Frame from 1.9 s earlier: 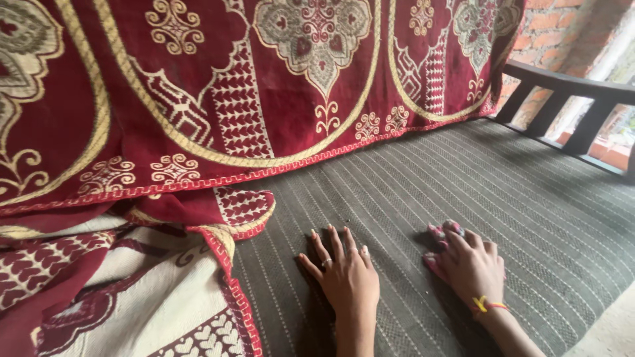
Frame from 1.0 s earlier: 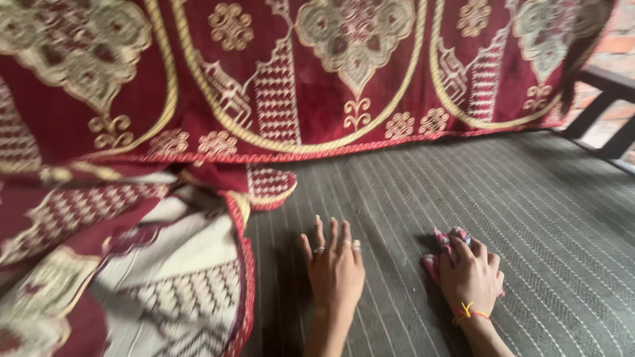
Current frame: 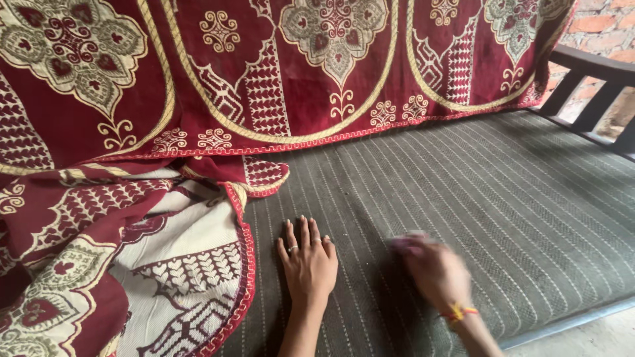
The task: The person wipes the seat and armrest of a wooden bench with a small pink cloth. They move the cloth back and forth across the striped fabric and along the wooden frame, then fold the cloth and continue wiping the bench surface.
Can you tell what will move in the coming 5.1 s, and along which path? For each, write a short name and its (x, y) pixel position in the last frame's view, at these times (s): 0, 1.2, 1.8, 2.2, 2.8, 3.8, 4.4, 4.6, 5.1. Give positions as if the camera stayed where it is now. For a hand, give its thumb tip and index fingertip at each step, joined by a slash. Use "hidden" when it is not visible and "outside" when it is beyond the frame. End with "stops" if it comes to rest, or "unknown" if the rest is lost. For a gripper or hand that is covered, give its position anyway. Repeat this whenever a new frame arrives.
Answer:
small pink cloth: (412, 248) (383, 286) (362, 259) (390, 221) (380, 206) (382, 187) (377, 166) (334, 182) (323, 185)
left hand: (324, 238)/(308, 220) (326, 236)/(309, 219) (312, 231)/(312, 219) (308, 231)/(305, 218) (297, 230)/(291, 215) (301, 212)/(290, 198) (288, 205)/(278, 193) stops
right hand: (410, 255)/(410, 242) (379, 299)/(389, 268) (366, 263)/(366, 258) (382, 220)/(389, 219) (372, 210)/(378, 202) (377, 199)/(384, 182) (368, 170)/(380, 156) (344, 191)/(342, 186) (323, 187)/(321, 192)

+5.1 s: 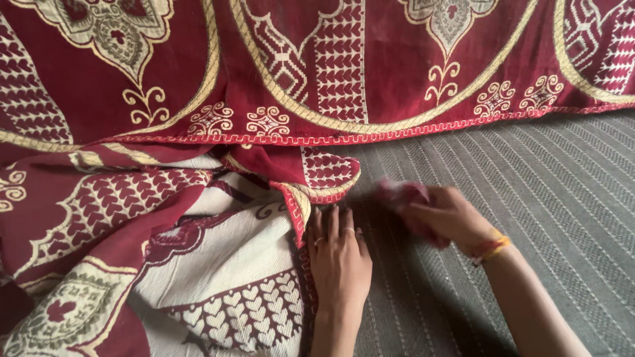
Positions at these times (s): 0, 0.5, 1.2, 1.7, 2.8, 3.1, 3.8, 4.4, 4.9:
small pink cloth: (411, 205) (407, 208) (434, 147) (412, 208) (404, 274) (402, 281) (473, 295) stops
crumpled maroon and cream patterned cover: (144, 258) (144, 258) (144, 258) (144, 258) (135, 283) (138, 291) (194, 311) (343, 157) (583, 99)
left hand: (357, 231)/(345, 209) (374, 229)/(364, 206) (388, 225)/(366, 194) (377, 224)/(357, 191) (188, 305)/(122, 270) (138, 321)/(116, 296) (50, 334)/(75, 247) outside (570, 348)/(556, 256)
right hand: (410, 208)/(406, 214) (409, 211)/(405, 213) (419, 154)/(433, 135) (413, 219)/(408, 204) (412, 326)/(394, 271) (398, 329)/(380, 288) outside/(268, 290) (418, 171)/(430, 129) (577, 201)/(601, 155)

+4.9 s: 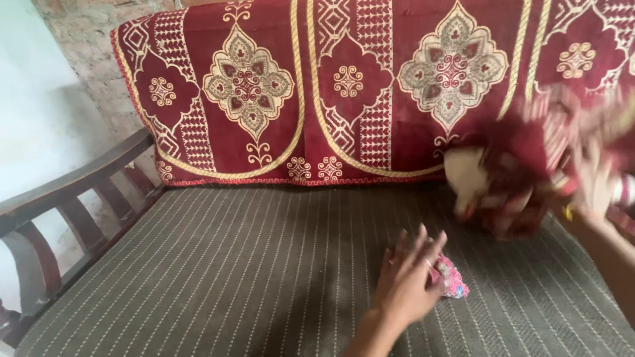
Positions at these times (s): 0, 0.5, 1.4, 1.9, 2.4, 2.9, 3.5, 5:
small pink cloth: (446, 278) (411, 264) (417, 256) (399, 250) (397, 251) (398, 245) (385, 247) (383, 287)
crumpled maroon and cream patterned cover: (541, 164) (427, 194) stops
left hand: (448, 282)/(442, 232) (400, 283)/(400, 253) (279, 272)/(274, 254) (276, 271)/(271, 253) (279, 273)/(273, 253) (286, 272)/(273, 252) (281, 269)/(268, 253) (267, 272)/(263, 255)
right hand: (533, 236)/(547, 203) (428, 255)/(440, 234) (396, 266)/(398, 245) (377, 261)/(386, 236) (372, 258)/(382, 238) (368, 249)/(377, 242) (369, 252)/(379, 236) (357, 293)/(357, 279)

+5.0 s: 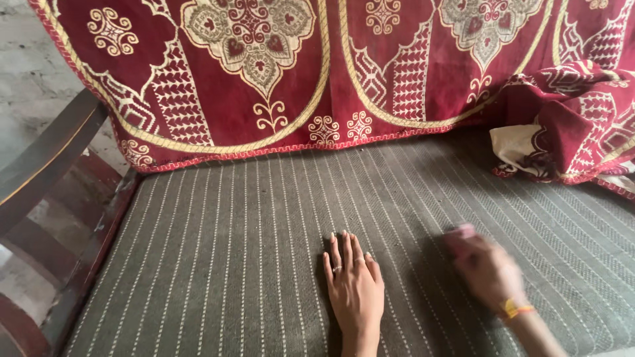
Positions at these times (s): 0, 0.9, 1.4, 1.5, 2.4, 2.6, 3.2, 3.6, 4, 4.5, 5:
small pink cloth: (461, 241) (528, 249) (497, 263) (554, 265) (431, 269) (461, 215) (460, 187) (395, 198) (378, 205) (402, 179) (417, 177)
left hand: (367, 256)/(348, 236) (375, 249)/(361, 234) (377, 253)/(359, 236) (378, 253)/(358, 236) (375, 254)/(358, 237) (375, 255)/(358, 238) (374, 251)/(352, 232) (374, 251)/(353, 232) (366, 242)/(347, 226) (348, 203)/(328, 188) (353, 199)/(327, 182)
right hand: (460, 254)/(453, 240) (515, 254)/(508, 239) (493, 279)/(485, 251) (537, 272)/(540, 244) (435, 283)/(426, 261) (453, 225)/(451, 208) (469, 176)/(455, 168) (396, 206)/(387, 186) (386, 203)/(377, 189) (401, 191)/(394, 179) (411, 189)/(406, 173)

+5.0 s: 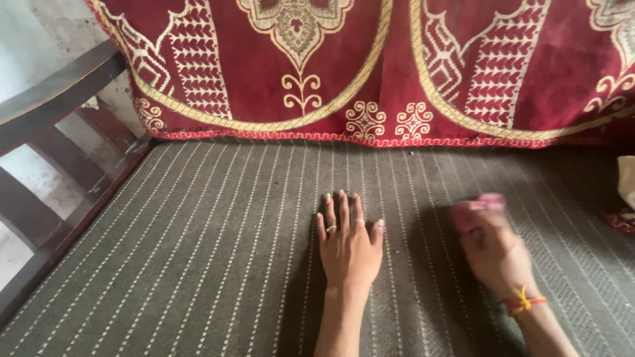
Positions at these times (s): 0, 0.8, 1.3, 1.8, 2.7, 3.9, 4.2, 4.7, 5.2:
small pink cloth: (476, 214) (420, 167) (407, 165) (397, 138) (422, 184) (349, 206) (376, 197) (373, 200) (448, 241)
left hand: (379, 222)/(351, 192) (363, 216)/(344, 194) (365, 219)/(344, 196) (363, 219)/(342, 193) (320, 197)/(293, 181) (330, 194)/(321, 177) (325, 180)/(325, 166) (340, 241)/(321, 205) (281, 252)/(272, 224)
right hand: (464, 228)/(462, 205) (423, 189)/(417, 164) (418, 177)/(404, 166) (398, 142)/(384, 138) (407, 212)/(399, 197) (357, 243)/(344, 223) (382, 225)/(370, 194) (379, 233)/(370, 210) (424, 268)/(424, 230)

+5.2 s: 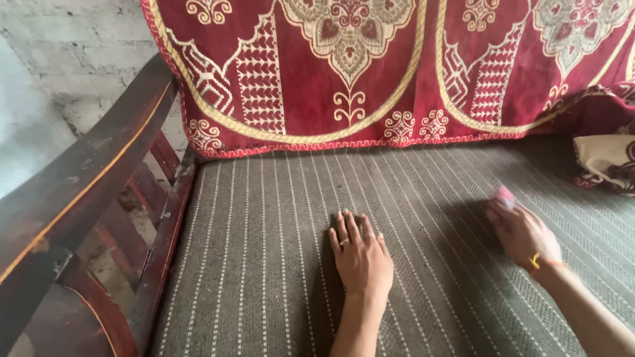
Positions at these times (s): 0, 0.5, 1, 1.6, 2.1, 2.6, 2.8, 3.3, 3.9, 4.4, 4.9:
small pink cloth: (504, 199) (485, 202) (466, 206) (468, 220) (495, 238) (458, 280) (539, 281) (516, 290) (464, 278) (458, 311) (412, 308)
left hand: (377, 234)/(357, 214) (378, 232)/(361, 212) (376, 236)/(358, 212) (372, 263)/(352, 236) (371, 261)/(351, 234) (372, 263)/(353, 236) (371, 259)/(352, 236) (370, 258)/(359, 242) (328, 283)/(314, 266) (326, 282)/(319, 267) (288, 302)/(285, 286)
right hand: (489, 223)/(482, 195) (469, 228)/(463, 213) (464, 231)/(458, 214) (454, 240)/(447, 218) (486, 261)/(480, 237) (466, 302)/(449, 285) (524, 300)/(517, 279) (501, 315)/(501, 277) (454, 302)/(459, 265) (446, 334)/(445, 287) (410, 352)/(390, 305)

